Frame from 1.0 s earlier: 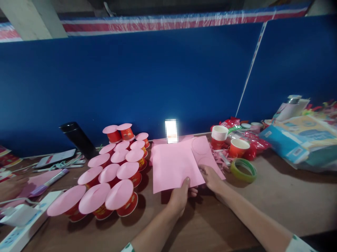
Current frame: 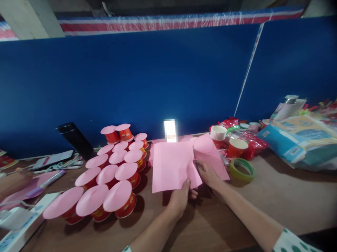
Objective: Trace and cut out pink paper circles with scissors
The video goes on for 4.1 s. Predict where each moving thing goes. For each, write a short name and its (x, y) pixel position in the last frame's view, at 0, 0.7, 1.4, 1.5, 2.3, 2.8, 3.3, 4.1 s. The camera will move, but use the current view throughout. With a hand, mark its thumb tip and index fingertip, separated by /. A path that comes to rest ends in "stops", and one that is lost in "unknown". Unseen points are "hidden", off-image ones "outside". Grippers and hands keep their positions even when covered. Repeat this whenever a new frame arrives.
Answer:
scissors: (196, 166) (199, 163) (199, 163) (199, 164) (199, 167) (199, 166) (197, 159) (197, 159)
pink paper piece with traced circle: (208, 153) (208, 151) (208, 150) (207, 150) (204, 149) stops
right hand: (195, 165)/(190, 164) (195, 162)/(191, 161) (195, 163)/(191, 161) (195, 164)/(191, 163) (193, 165)/(191, 165) (192, 162)/(193, 164) (191, 155)/(195, 160) (191, 157)/(195, 162)

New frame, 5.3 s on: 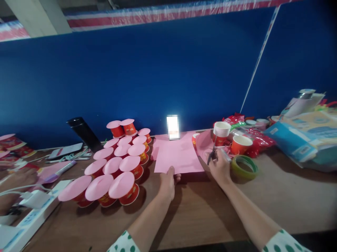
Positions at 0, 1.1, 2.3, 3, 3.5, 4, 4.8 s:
scissors: (212, 155) hidden (206, 159) (210, 158) (211, 155) stops
large plain pink paper sheet: (177, 156) (176, 172) stops
pink paper piece with traced circle: (204, 145) hidden (176, 144) (181, 151) (178, 156) (176, 153) (176, 157)
left hand: (174, 165)/(174, 167) (195, 151)/(195, 151) (164, 142)/(161, 141) (170, 157)/(167, 157) unknown

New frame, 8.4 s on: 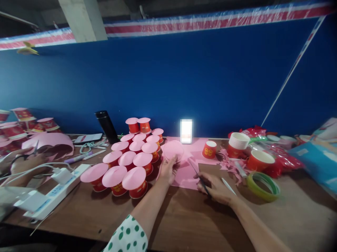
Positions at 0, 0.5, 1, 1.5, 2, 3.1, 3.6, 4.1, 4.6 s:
scissors: (199, 178) (199, 177) (210, 168) (223, 165) (222, 165) (223, 164) (223, 164) (200, 163) (190, 173)
pink paper piece with traced circle: (172, 150) (172, 150) (180, 161) (184, 155) (182, 155) (182, 157) (181, 156) (172, 152) (167, 149)
left hand: (177, 156)/(175, 156) (173, 155)/(172, 155) (178, 167)/(180, 165) (176, 155)/(179, 157) (184, 160)/(184, 168) (185, 164)/(184, 169) (185, 162)/(184, 166) (177, 156)/(177, 159) (172, 153)/(174, 156)
right hand: (199, 185)/(194, 177) (200, 187)/(196, 179) (207, 168)/(204, 166) (215, 164)/(218, 159) (215, 165)/(218, 159) (216, 164)/(220, 159) (218, 163)/(221, 159) (195, 167)/(194, 159) (188, 180)/(187, 175)

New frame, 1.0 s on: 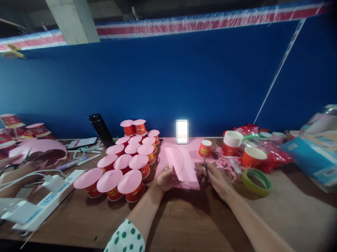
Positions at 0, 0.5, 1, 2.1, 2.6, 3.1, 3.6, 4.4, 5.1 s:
scissors: (205, 167) (218, 163) (217, 163) (218, 163) (218, 162) (196, 163) (186, 173) (187, 175) (188, 172)
pink paper piece with traced circle: (175, 162) (180, 155) (178, 155) (178, 158) (177, 157) (168, 153) (163, 150) (165, 152) (169, 154)
left hand: (174, 168)/(176, 166) (171, 156)/(175, 158) (181, 161)/(181, 168) (182, 164)/(181, 169) (181, 163)/(181, 167) (173, 157)/(173, 160) (168, 154)/(170, 157) (172, 155)/(174, 159) (177, 158)/(178, 162)
right hand: (202, 167)/(200, 165) (210, 162)/(213, 158) (210, 164)/(213, 157) (211, 163)/(215, 157) (213, 162)/(217, 157) (191, 167)/(189, 159) (185, 180)/(184, 176) (184, 179)/(183, 176) (186, 176)/(184, 173)

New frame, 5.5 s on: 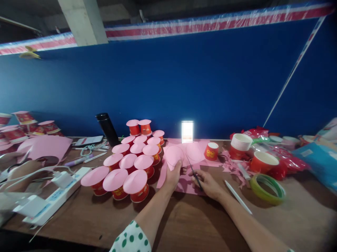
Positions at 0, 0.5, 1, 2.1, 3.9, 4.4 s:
scissors: (194, 174) (194, 174) (195, 173) (196, 172) (214, 166) (223, 162)
pink paper piece with traced circle: (174, 155) (174, 156) (176, 156) (179, 159) hidden (185, 159)
pink paper piece with traced circle: hidden hidden hidden (197, 155) (204, 151) (210, 158)
left hand: (183, 160)/(184, 163) (182, 160)/(183, 164) (184, 161)/(185, 164) (186, 163)/(189, 171) unknown
right hand: (191, 179)/(190, 176) (191, 179)/(190, 176) (192, 178)/(189, 175) (193, 174)/(190, 173) (208, 161)/(208, 159) (218, 159)/(223, 153)

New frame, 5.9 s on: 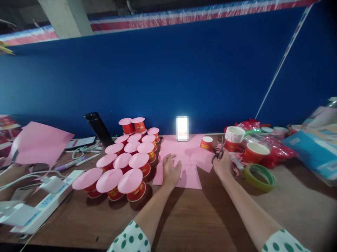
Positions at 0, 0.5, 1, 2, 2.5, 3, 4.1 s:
scissors: (220, 154) (215, 153) (211, 157) (212, 156) (211, 156) (202, 160) (196, 165)
pink paper piece with traced circle: (203, 160) (203, 163) (198, 162) (197, 166) (192, 165) (180, 155) (176, 153)
left hand: (179, 162)/(177, 156) (180, 162)/(180, 158) (183, 165)/(183, 159) (197, 184)/(194, 159) (187, 170)/(191, 165) (177, 158)/(174, 162) (175, 156)/(172, 157)
right hand: (215, 155)/(217, 150) (212, 155)/(216, 144) (206, 156)/(214, 144) (205, 157)/(211, 147) (203, 156)/(207, 149) (195, 164)/(200, 157) (192, 169)/(191, 161)

